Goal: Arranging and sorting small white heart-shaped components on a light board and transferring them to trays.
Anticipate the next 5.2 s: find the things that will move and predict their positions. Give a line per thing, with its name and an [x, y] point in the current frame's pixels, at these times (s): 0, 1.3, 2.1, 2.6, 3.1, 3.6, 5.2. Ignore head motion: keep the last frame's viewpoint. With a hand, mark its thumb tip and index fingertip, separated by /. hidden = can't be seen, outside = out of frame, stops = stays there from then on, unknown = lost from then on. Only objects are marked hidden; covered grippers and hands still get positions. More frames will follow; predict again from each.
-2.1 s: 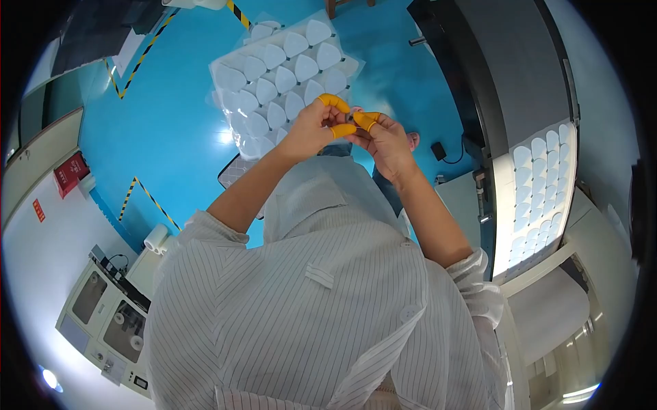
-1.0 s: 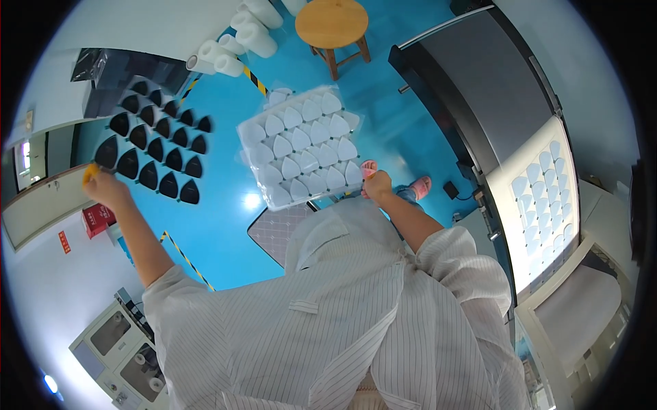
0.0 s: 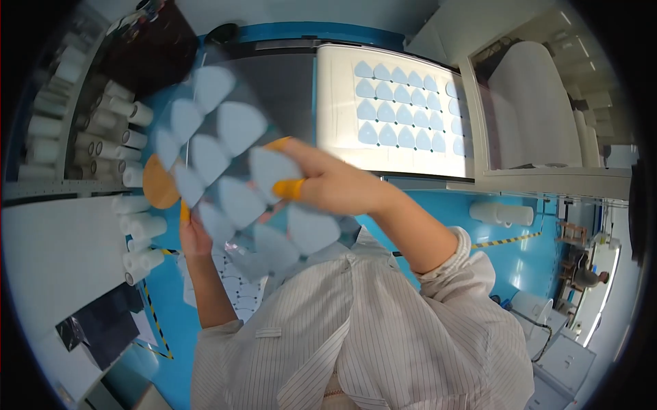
clear film sheet of white heart-shaped pieces: [236, 169] [294, 118] [295, 113] [308, 101] [294, 99] stops
clear film sheet of white heart-shaped pieces: [226, 287] [226, 287] [226, 287] [226, 287] [177, 282] [159, 291] [197, 120]
left hand: [186, 203]/[191, 188] [245, 83]/[243, 84] [234, 93]/[225, 95] [238, 258]/[225, 256] [213, 272]/[209, 276] [182, 314]/[190, 310] [157, 100]/[157, 100]
right hand: [279, 191]/[258, 163] [357, 119]/[360, 118] [354, 119]/[362, 117] [357, 123]/[362, 118] [203, 246]/[207, 247] [166, 308]/[159, 306] [248, 124]/[256, 125]

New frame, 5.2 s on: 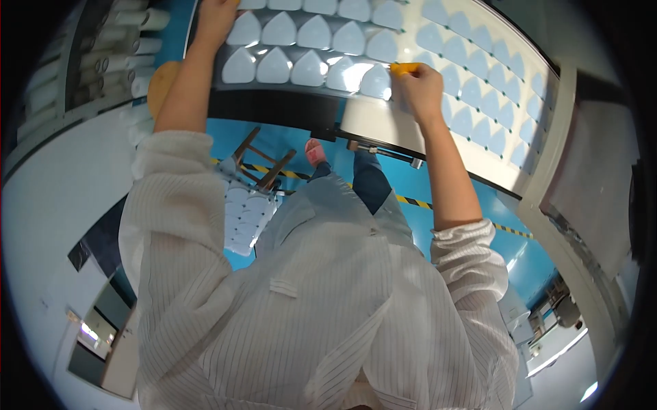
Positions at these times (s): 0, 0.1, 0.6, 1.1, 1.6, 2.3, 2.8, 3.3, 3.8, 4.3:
clear film sheet of white heart-shaped pieces: [313, 36] [314, 47] [320, 52] [316, 34] [348, 18] [318, 27] stops
clear film sheet of white heart-shaped pieces: [244, 215] [244, 215] [244, 215] [244, 215] [244, 215] [168, 227] [140, 253] [106, 281] [96, 122] [161, 44]
left hand: outside outside [250, 1]/outside [249, 10]/[238, 4] [247, 182]/[235, 179] [226, 208]/[228, 205] [181, 246]/[185, 247] [144, 261]/[144, 251] [96, 109]/[97, 99] [137, 32]/[140, 27]
right hand: [395, 69]/[401, 71] [400, 73]/[403, 73] [401, 77]/[404, 74] [398, 78]/[411, 79] [419, 77]/[426, 73] [233, 195]/[234, 189] [174, 240]/[170, 232] [123, 278]/[118, 268] [221, 104]/[226, 96] [246, 56]/[256, 55]

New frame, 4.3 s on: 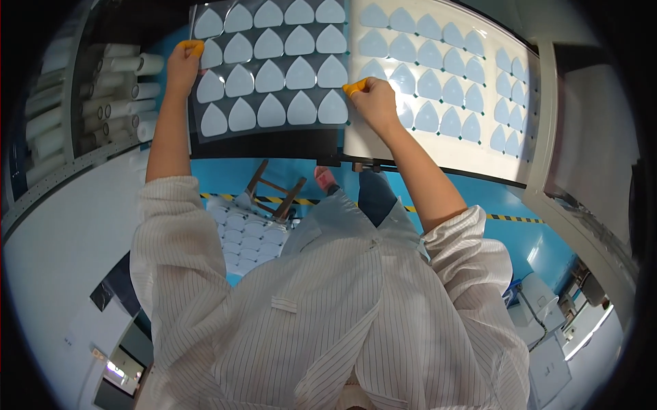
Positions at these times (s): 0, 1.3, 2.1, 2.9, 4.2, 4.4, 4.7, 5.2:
clear film sheet of white heart-shaped pieces: [272, 67] [284, 80] [293, 56] [284, 54] stops
clear film sheet of white heart-shaped pieces: [246, 238] [246, 238] [246, 238] [197, 252] [139, 292] [127, 282] [129, 255] [143, 132]
left hand: [196, 52]/[197, 47] [215, 43]/[212, 45] [253, 220]/[242, 219] [231, 255]/[228, 254] [156, 305]/[153, 303] [139, 307]/[144, 299] [129, 225]/[134, 212] [103, 145]/[105, 136]
right hand: [351, 92]/[357, 91] [353, 92]/[363, 89] [360, 89]/[374, 85] [224, 240]/[227, 239] [152, 288]/[155, 270] [135, 286]/[134, 276] [113, 272]/[112, 266] [201, 113]/[206, 107]

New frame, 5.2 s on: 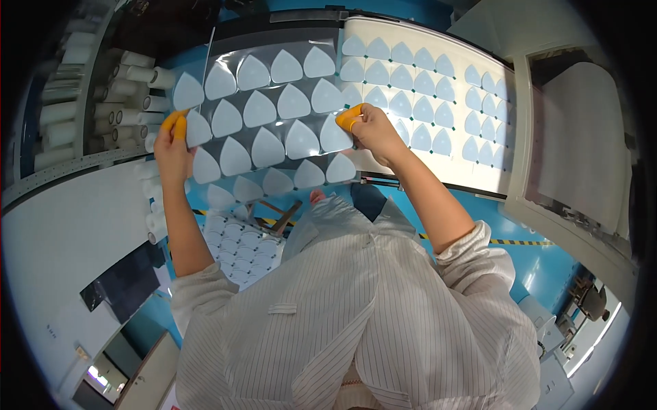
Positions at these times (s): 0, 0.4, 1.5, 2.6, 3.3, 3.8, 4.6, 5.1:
clear film sheet of white heart-shaped pieces: [265, 121] [258, 91] [283, 97] [285, 75] stops
clear film sheet of white heart-shaped pieces: [244, 249] [244, 249] [244, 249] [244, 249] [189, 251] [173, 259] [158, 276] [99, 260]
left hand: [181, 125]/[182, 115] [190, 76]/[193, 70] [226, 59]/[228, 58] [251, 242]/[241, 242] [219, 259]/[215, 260] [199, 259]/[195, 258] [149, 300]/[151, 291] [132, 267]/[128, 260]
right hand: [345, 122]/[343, 118] [336, 117]/[334, 114] [346, 113]/[349, 114] [319, 111]/[330, 103] [214, 238]/[217, 238] [194, 243]/[194, 243] [216, 235]/[222, 234] [122, 253]/[122, 242]

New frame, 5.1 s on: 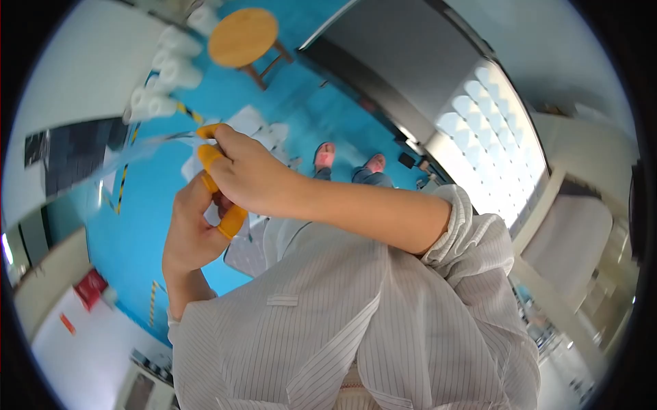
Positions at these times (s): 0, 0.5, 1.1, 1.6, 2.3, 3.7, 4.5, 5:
clear film sheet of white heart-shaped pieces: [154, 154] [334, 89] [402, 47] [391, 50] [398, 60] [433, 51] stops
clear film sheet of white heart-shaped pieces: [241, 154] [241, 154] [241, 154] [241, 154] hidden [190, 132] [172, 136] [178, 127]
left hand: [234, 206]/[231, 189] [286, 33]/[302, 26] outside outside [383, 7]/[372, 4] [226, 147]/[234, 138] [190, 109]/[178, 112] [163, 118]/[168, 116]
right hand: [215, 163]/[208, 138] [482, 114]/[468, 70] [449, 108]/[445, 105] [443, 102]/[441, 104] [447, 101]/[449, 107] [299, 88]/[302, 78] [194, 123]/[193, 122] [201, 116]/[209, 108]

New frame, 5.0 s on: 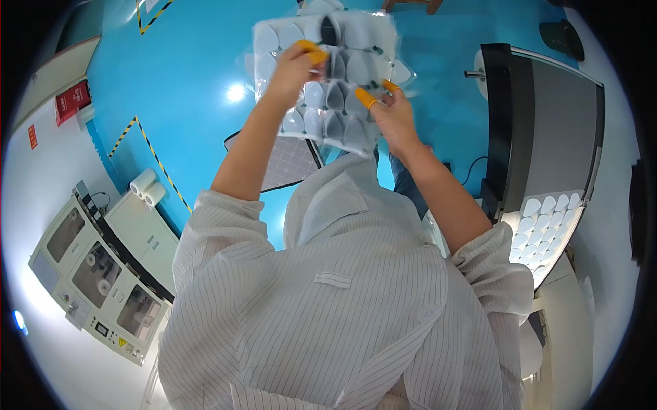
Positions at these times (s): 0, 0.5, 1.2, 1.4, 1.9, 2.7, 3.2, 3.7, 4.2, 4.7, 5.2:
clear film sheet of white heart-shaped pieces: [328, 87] [142, 59] [555, 174] [555, 185] [557, 151] [543, 153] [541, 158] [537, 160] [561, 153] stops
bunch of clear film sheets with white pieces: hidden [340, 69] [340, 69] [340, 69] [340, 69] [340, 69] [340, 69] [340, 69] [340, 69] [319, 20] outside
left hand: [315, 55]/[321, 53] [146, 119]/[134, 93] [469, 52]/[474, 58] [536, 80]/[537, 76] [587, 101]/[586, 89] [582, 117]/[579, 111] [578, 118]/[576, 109] [469, 26]/[455, 16] [374, 30]/[360, 21] outside outside
right hand: [365, 99]/[375, 88] [246, 192]/[228, 91] [576, 245]/[586, 229] [541, 239]/[547, 228] [535, 198]/[534, 195] [537, 205]/[535, 204] [535, 208]/[535, 208] [537, 212]/[536, 216] [525, 126]/[533, 125] [478, 78]/[485, 72] outside

